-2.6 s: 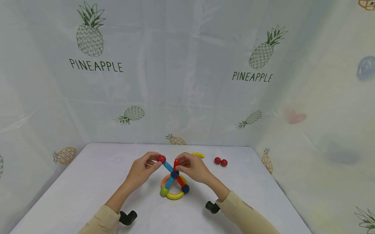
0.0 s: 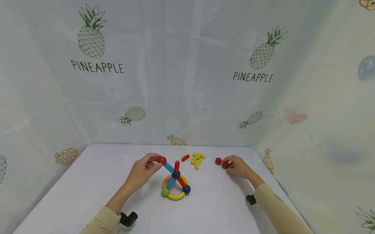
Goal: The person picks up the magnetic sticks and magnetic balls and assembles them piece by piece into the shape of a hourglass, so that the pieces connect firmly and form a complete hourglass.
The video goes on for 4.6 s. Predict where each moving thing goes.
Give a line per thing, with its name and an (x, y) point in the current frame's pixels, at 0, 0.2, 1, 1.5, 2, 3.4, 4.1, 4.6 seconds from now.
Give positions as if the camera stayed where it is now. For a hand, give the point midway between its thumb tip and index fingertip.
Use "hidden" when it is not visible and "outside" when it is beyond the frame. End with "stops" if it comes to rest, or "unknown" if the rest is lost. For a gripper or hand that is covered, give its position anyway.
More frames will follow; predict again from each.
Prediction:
red magnetic ball: (225, 165) (225, 165) (214, 160) (199, 157) (183, 158) (177, 158) stops
right hand: (227, 168) (227, 169) (215, 164) (198, 161) (182, 162) (177, 161) (189, 161) (198, 163)

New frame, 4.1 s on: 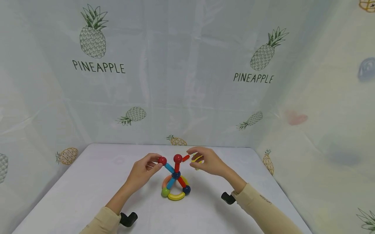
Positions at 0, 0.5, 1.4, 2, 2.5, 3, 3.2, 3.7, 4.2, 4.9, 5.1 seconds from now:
curved yellow magnetic stick: (198, 164) (198, 164) (198, 165) (197, 169) (196, 169) (196, 171) (196, 170) (191, 153) (183, 145) (179, 145) (180, 144)
right hand: (189, 161) (199, 164) (197, 169) (198, 170) (196, 171) (196, 174) (196, 172) (190, 156) (183, 148) (178, 147) (179, 147)

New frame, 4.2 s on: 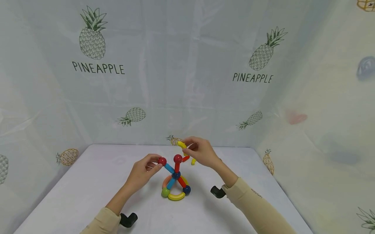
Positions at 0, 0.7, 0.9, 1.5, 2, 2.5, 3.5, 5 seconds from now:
red magnetic ball: (178, 159) (178, 159) (178, 159) (184, 158) (185, 159) (186, 160) (186, 160) (184, 155)
curved yellow magnetic stick: (183, 145) (179, 145) (179, 144) (179, 144) (177, 147) (176, 151) (175, 154) (172, 154)
right hand: (183, 148) (178, 147) (178, 147) (179, 146) (178, 149) (177, 152) (176, 155) (183, 156)

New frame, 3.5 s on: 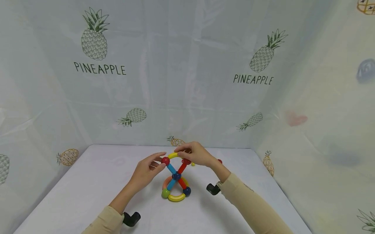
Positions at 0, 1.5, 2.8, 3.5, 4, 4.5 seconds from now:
red magnetic ball: (186, 161) (184, 156) (179, 154) stops
curved yellow magnetic stick: (175, 155) (173, 155) (168, 155) stops

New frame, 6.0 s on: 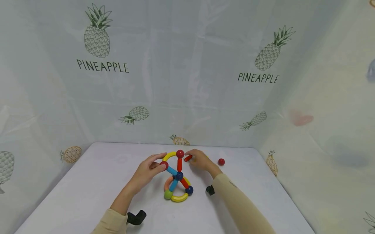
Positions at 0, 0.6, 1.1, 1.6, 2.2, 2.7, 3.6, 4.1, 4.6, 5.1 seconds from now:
straight red magnetic stick: (188, 158) (189, 159) (188, 162) (191, 161) (192, 160) (187, 162) (181, 165) stops
right hand: (187, 160) (187, 163) (187, 165) (190, 164) (192, 163) (187, 164) (182, 166) (180, 168) stops

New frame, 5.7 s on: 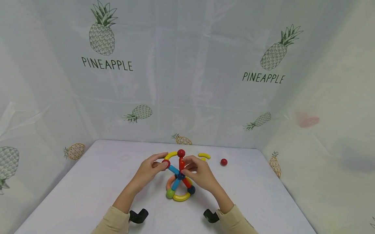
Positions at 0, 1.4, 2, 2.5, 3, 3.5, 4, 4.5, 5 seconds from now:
red magnetic ball: (224, 162) (224, 162) (224, 161) (223, 161) (216, 159) (199, 156) (187, 157) (184, 159) (183, 158)
right hand: (182, 169) (220, 161) (224, 163) (224, 164) (216, 162) (199, 158) (187, 159) (183, 161) (183, 161)

